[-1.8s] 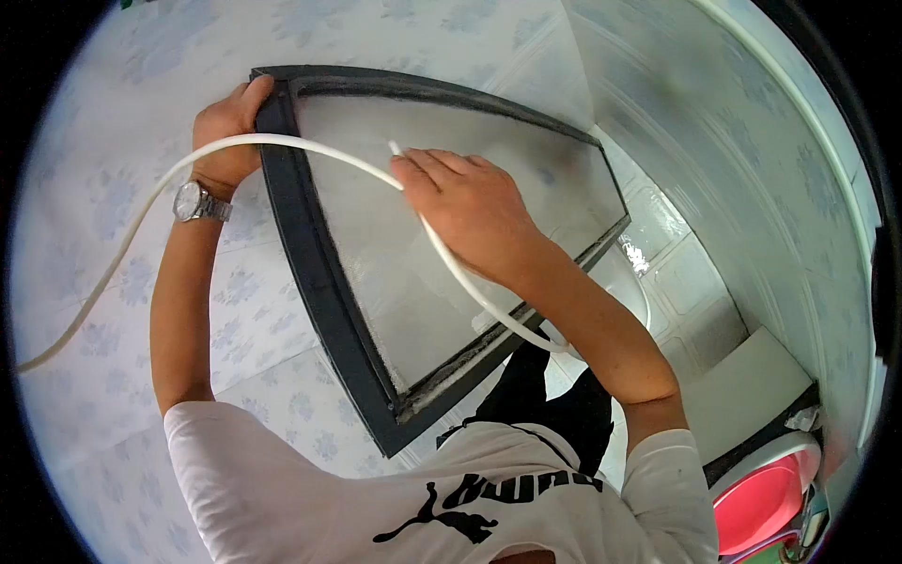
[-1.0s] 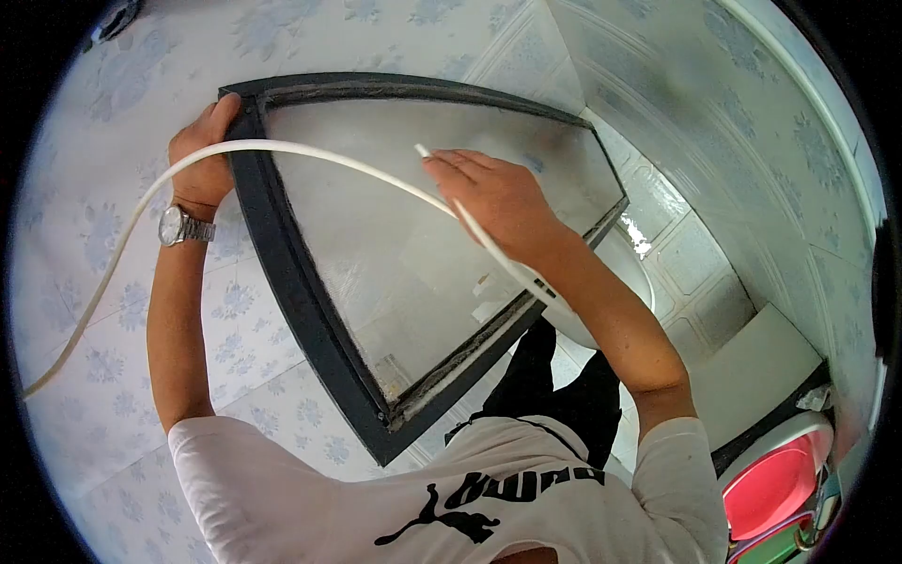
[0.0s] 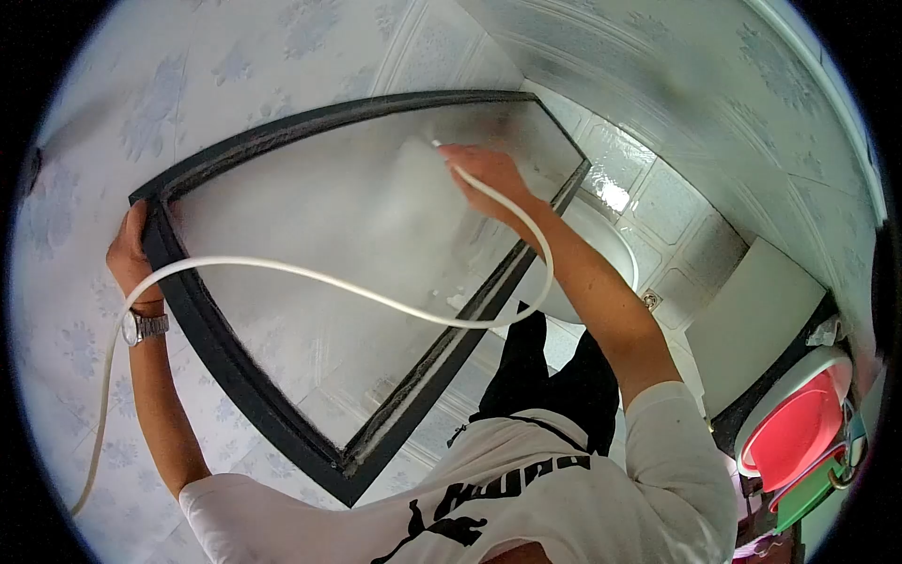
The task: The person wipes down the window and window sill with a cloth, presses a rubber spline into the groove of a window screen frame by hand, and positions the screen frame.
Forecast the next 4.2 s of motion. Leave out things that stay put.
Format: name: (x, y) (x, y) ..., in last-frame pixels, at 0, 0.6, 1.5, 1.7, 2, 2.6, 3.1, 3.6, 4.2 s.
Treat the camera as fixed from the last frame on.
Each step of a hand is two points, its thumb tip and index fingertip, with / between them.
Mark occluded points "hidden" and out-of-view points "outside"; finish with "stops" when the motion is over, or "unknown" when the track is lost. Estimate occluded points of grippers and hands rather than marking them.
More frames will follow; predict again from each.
white water hose: (381, 300) (377, 332) (393, 272) (390, 298) (388, 297) (371, 248) (377, 224) (381, 216) (384, 216)
left hand: (146, 223)/(143, 199) (147, 225)/(141, 205) (95, 253)/(107, 242) (91, 257)/(103, 245) (89, 261)/(100, 248) unknown
right hand: (457, 166)/(451, 155) (444, 163)/(438, 149) (486, 133)/(481, 126) (470, 124)/(465, 116) (458, 116)/(453, 107) (486, 116)/(486, 115) (504, 117)/(508, 118) (520, 122)/(520, 118) (532, 125)/(527, 120)

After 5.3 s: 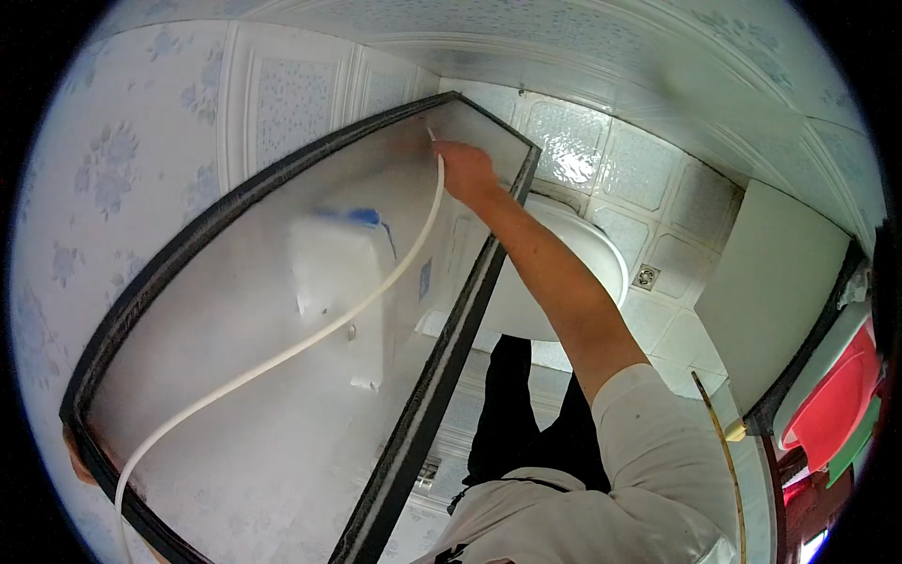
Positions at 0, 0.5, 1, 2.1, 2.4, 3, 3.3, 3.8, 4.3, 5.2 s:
white water hose: (327, 331) (332, 329) (337, 336) (320, 278) (321, 285) (320, 274) (332, 322) (340, 333) (364, 359) (372, 393)
right hand: (440, 158)/(435, 150) (445, 166)/(443, 161) (456, 169)/(452, 161) (467, 137)/(460, 132) (478, 143)/(475, 140) (483, 160)/(482, 154) (499, 183)/(498, 184) (513, 196)/(510, 192) (525, 202)/(524, 200) (513, 231)/(508, 216)

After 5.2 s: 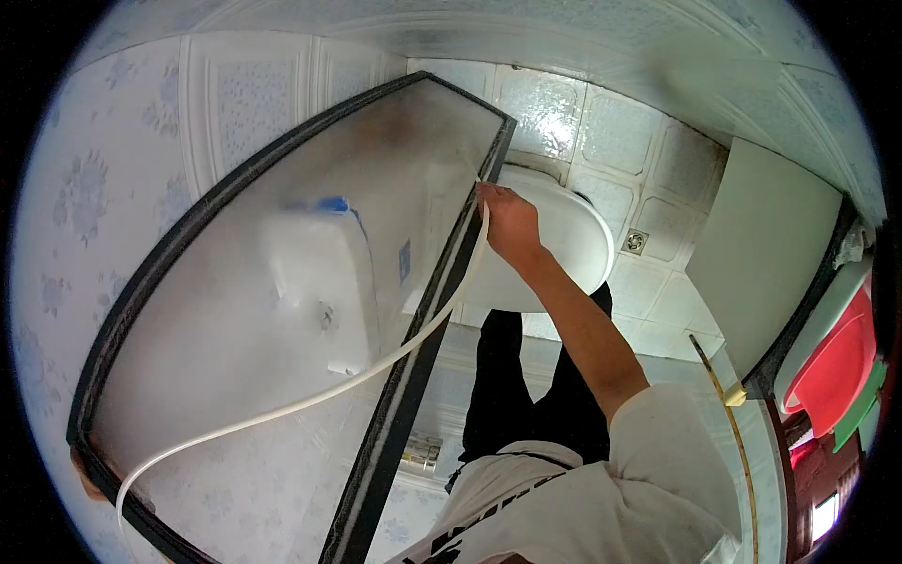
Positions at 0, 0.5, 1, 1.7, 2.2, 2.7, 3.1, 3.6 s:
black-framed frosted glass window panel: hidden hidden hidden (306, 299) (240, 373) (123, 464) (69, 447) (79, 382)
white water hose: (359, 379) (366, 413) (385, 472) (378, 439) (373, 488) outside hidden outside
right hand: (486, 203)/(480, 189) (476, 204)/(469, 187) (450, 195)/(442, 180) (458, 185)/(451, 171) (626, 235)/(584, 185) unknown

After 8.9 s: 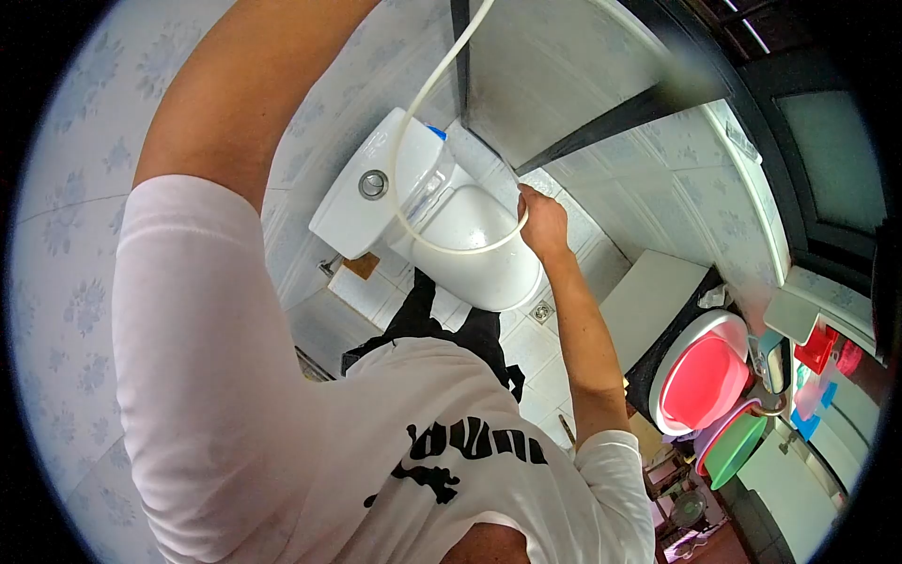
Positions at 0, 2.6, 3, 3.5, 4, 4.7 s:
black-framed frosted glass window panel: hidden hidden (564, 59) (541, 56) (538, 53) (538, 47)
white water hose: hidden hidden (433, 203) (461, 177) (449, 151) (407, 164)

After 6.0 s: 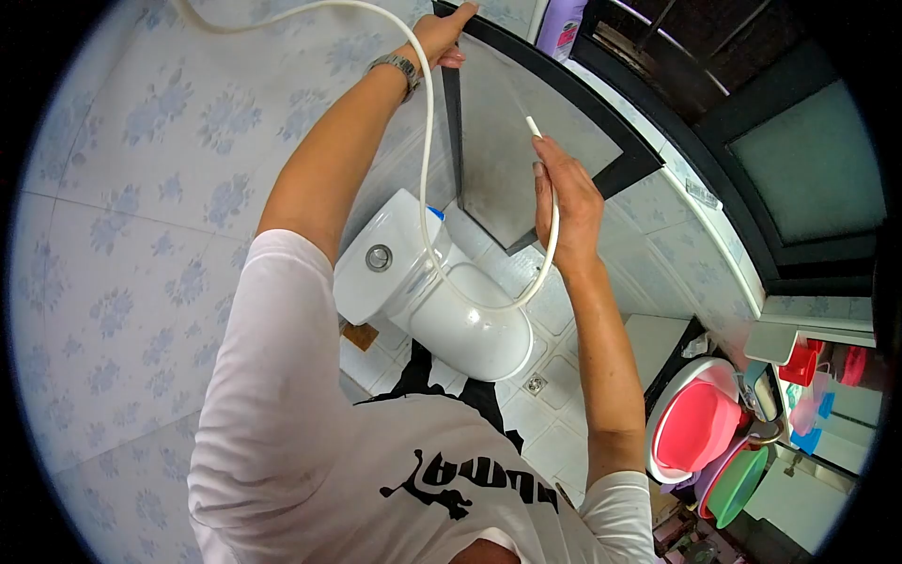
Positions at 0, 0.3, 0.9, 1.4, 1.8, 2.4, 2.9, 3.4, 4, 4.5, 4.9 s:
black-framed frosted glass window panel: (521, 137) (523, 134) (529, 134) (527, 149) (495, 182) (432, 246) (430, 249) (432, 249) (432, 248) (428, 244) (422, 245)
white water hose: (426, 243) (424, 236) (419, 250) (406, 283) (433, 292) (428, 367) (405, 352) (401, 347) (452, 370) (411, 343) (396, 340)
left hand: (473, 8)/(457, 38) (473, 4)/(463, 32) (473, 3)/(473, 26) (472, 15)/(462, 43) (405, 56)/(406, 72) (306, 149)/(317, 157) (307, 153)/(317, 164) (307, 154)/(316, 161) (307, 154)/(315, 162) (309, 153)/(320, 168) (310, 153)/(321, 168)
right hand: (539, 169)/(539, 144) (530, 158)/(530, 134) (540, 193)/(536, 176) (543, 260)/(539, 251) (601, 281)/(596, 277) (576, 258)/(567, 249) (562, 256)/(556, 253) (566, 260)/(562, 257) (561, 249)/(555, 245) (545, 231)/(532, 223) (526, 227)/(517, 218)

